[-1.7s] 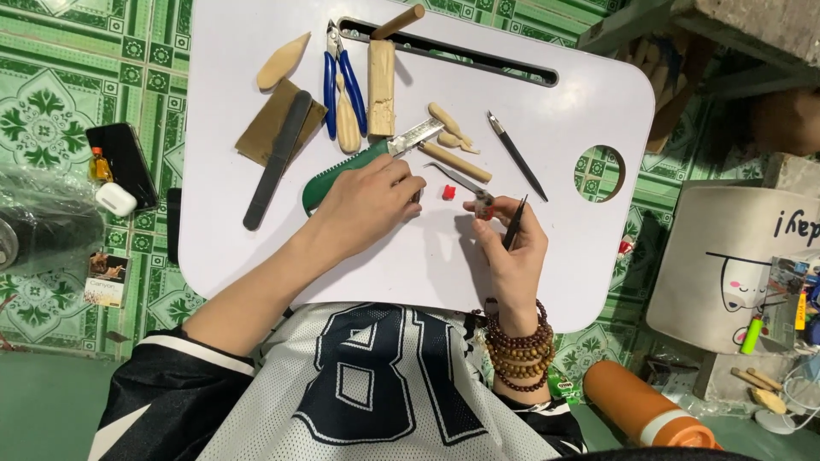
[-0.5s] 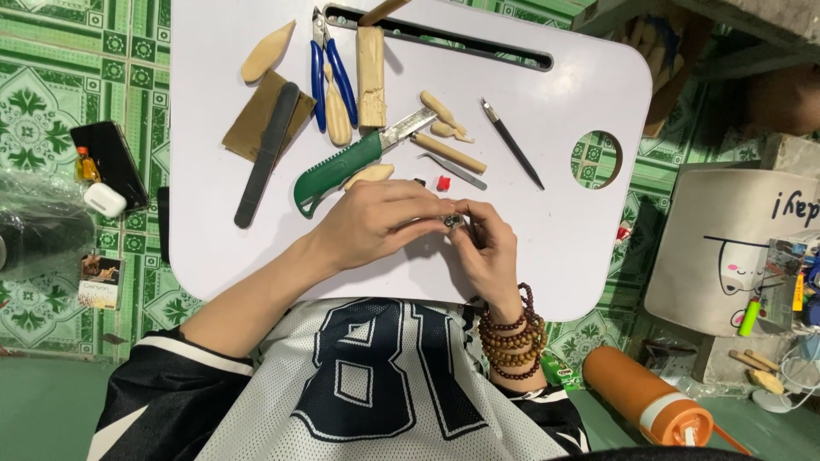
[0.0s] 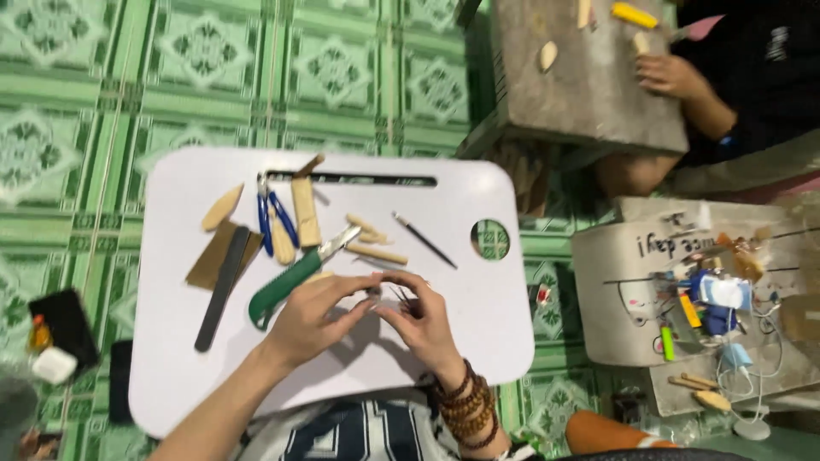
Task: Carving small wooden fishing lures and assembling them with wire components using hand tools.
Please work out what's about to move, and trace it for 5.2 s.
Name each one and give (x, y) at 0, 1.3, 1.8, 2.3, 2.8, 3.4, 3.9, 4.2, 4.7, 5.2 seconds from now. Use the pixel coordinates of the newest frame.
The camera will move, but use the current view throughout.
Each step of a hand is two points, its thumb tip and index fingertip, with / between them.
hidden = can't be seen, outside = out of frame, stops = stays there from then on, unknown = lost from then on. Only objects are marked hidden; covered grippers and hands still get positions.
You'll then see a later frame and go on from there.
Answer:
red and clear lighter body: (374, 297) (343, 285) (341, 285) (344, 287) (343, 294) (341, 292) (340, 295) (343, 296) (348, 291) (354, 293)
left hand: (370, 304)/(376, 282) (339, 300)/(355, 271) (342, 293)/(354, 259) (344, 299)/(352, 269) (344, 299)/(353, 274) (348, 293)/(352, 273) (349, 296)/(352, 279) (351, 294)/(354, 279) (357, 297)/(359, 274) (359, 301)/(369, 278)
right hand: (374, 311)/(385, 275) (375, 287)/(370, 277) (355, 290)/(355, 271) (354, 293)/(350, 279) (357, 293)/(353, 283) (354, 294)/(352, 282) (357, 296)/(352, 284) (360, 296)/(354, 286) (370, 293)/(366, 283) (386, 284)/(384, 275)

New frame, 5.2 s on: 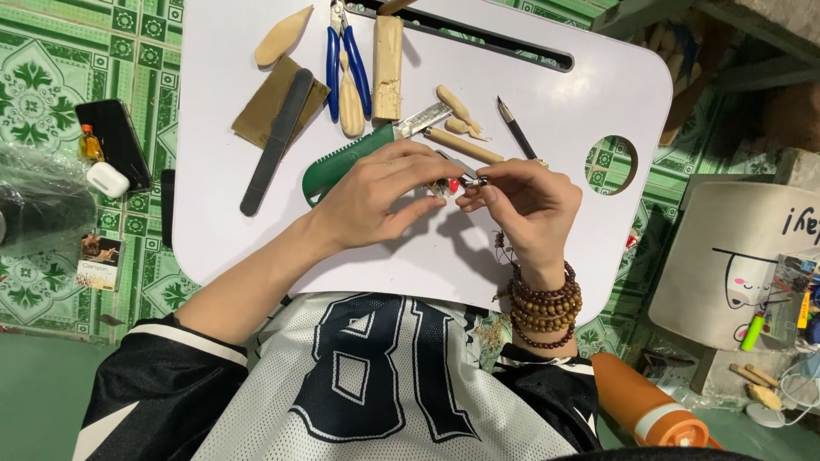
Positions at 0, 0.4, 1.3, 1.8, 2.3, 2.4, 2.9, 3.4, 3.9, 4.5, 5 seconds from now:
red and clear lighter body: (438, 187) (430, 177) (439, 184) (444, 204) (445, 220) (445, 221) (447, 238) (440, 236) (435, 234) (430, 227) (435, 222)
small dark lighter flint wheel: (473, 181) (459, 176) hidden hidden (438, 183) stops
left hand: (442, 197)/(462, 172) (434, 189)/(450, 160) (415, 161)/(430, 161) (406, 185)/(428, 179) (417, 205)/(434, 190) (417, 210)/(434, 196) (431, 241)/(450, 228) (423, 240)/(443, 226) (421, 237)/(434, 227) (420, 230)/(426, 208) (429, 235)/(437, 225)
right hand: (481, 185)/(480, 172) (466, 174)/(470, 168) (456, 217)/(467, 173) (457, 226)/(463, 199) (449, 235)/(457, 217) (450, 236)/(455, 219) (439, 243)/(443, 221) (433, 233)/(434, 217) (434, 232)/(432, 220) (438, 233)/(445, 210) (437, 230)/(442, 218)

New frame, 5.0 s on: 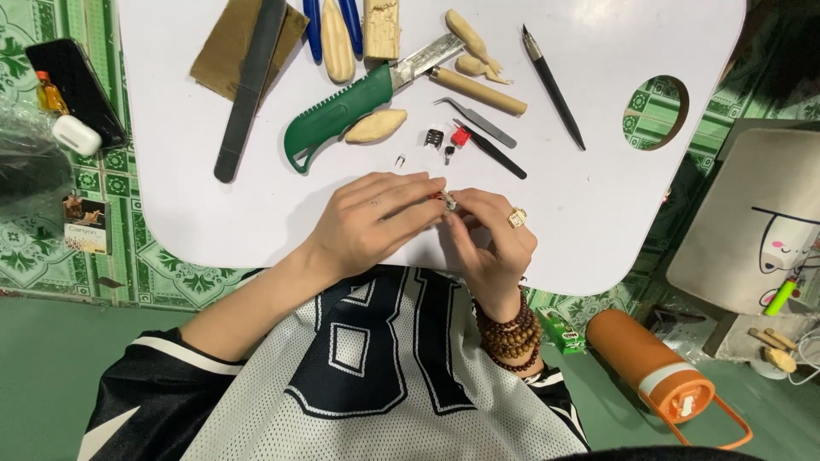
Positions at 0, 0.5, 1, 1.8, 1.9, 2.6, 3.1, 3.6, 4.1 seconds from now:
right hand: (447, 208)/(454, 195) (447, 208)/(457, 199) (448, 209)/(455, 205) (442, 219)/(455, 209) (443, 220)/(455, 210) (468, 212)/(472, 201) (462, 206)/(462, 200) stops

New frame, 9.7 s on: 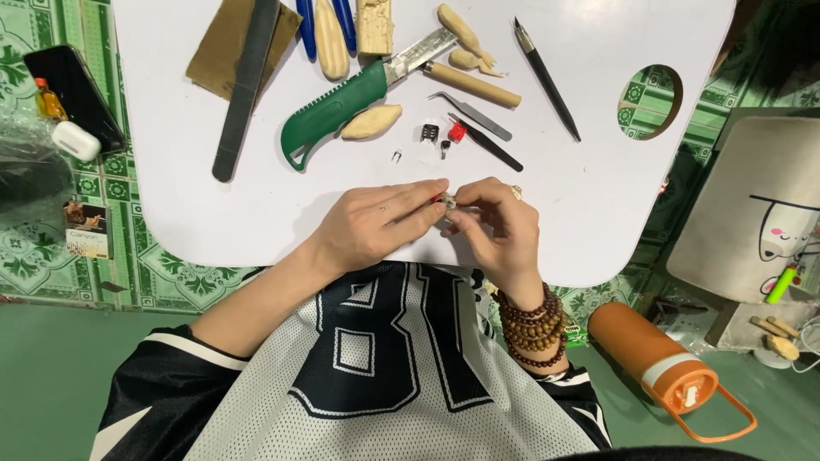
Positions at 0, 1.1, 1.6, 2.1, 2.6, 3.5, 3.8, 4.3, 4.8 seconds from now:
left hand: (435, 218)/(439, 210) (436, 215)/(439, 214) (438, 214)/(440, 213) (449, 233)/(442, 217) (455, 234)/(448, 219) (434, 209)/(444, 200) (432, 204)/(449, 199) (435, 208)/(451, 196) (433, 205)/(441, 195)
right hand: (447, 209)/(456, 196) (455, 209)/(463, 205) (454, 209)/(461, 207) (461, 215)/(459, 213) (463, 218)/(466, 214) (512, 157)/(524, 142) (513, 142)/(512, 138) (509, 179)/(511, 172) (480, 202)/(476, 190)

